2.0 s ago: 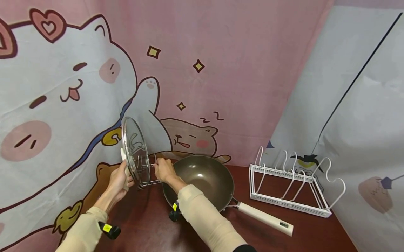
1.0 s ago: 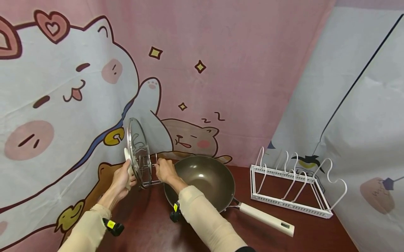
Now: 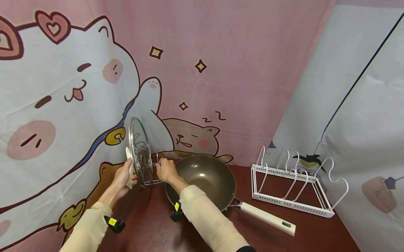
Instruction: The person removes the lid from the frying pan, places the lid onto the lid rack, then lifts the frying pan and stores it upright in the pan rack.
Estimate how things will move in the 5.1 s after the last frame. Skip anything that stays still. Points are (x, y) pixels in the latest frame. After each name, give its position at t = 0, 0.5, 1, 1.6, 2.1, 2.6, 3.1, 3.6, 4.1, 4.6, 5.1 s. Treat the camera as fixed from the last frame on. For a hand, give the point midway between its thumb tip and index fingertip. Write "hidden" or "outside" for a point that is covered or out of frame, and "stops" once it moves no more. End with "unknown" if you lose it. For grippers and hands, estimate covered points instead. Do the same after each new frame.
left hand: (137, 162) (137, 163) (137, 163) (137, 163) (137, 163) (132, 159) (128, 158) (124, 158) (127, 159) (145, 161) (170, 169)
right hand: (161, 166) (161, 166) (161, 164) (165, 167) (169, 171) (175, 178) (180, 183) (188, 185) (197, 187) (205, 189) (212, 191)

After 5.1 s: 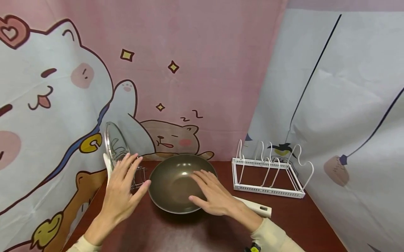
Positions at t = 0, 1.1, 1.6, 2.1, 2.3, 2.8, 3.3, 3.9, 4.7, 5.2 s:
left hand: (149, 169) (171, 181) (171, 183) (169, 184) (169, 186) (166, 189) (163, 197) (161, 197) unknown
right hand: (194, 186) (222, 191) (235, 193) (238, 197) (238, 198) (237, 203) (237, 204) (238, 207) (237, 213) (235, 216)

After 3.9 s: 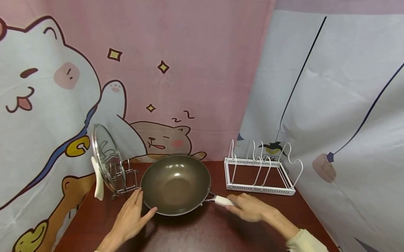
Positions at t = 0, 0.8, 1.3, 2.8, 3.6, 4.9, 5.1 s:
right hand: (231, 207) (230, 213) (228, 216) (223, 224) (219, 231) (212, 236) (211, 236)

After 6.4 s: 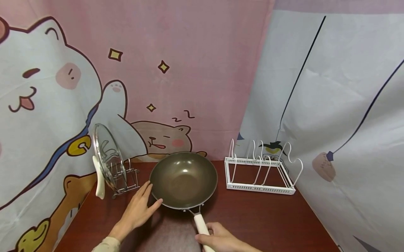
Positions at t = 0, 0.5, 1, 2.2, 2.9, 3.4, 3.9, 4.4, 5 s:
left hand: (161, 192) (161, 192) (161, 194) (162, 190) (163, 189) (172, 200) (183, 226) (192, 237) unknown
right hand: (202, 239) (201, 239) (199, 242) (190, 243) (189, 237) (194, 226) (193, 223) (191, 218) (188, 217)

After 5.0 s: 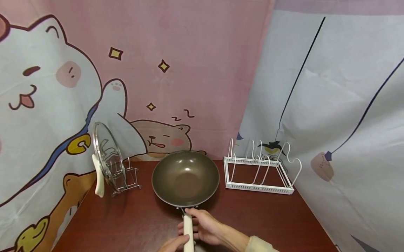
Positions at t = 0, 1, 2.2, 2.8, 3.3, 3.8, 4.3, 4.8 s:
right hand: (187, 215) (182, 215) (179, 218) (183, 215) (184, 215) (184, 217) (185, 216) (187, 213)

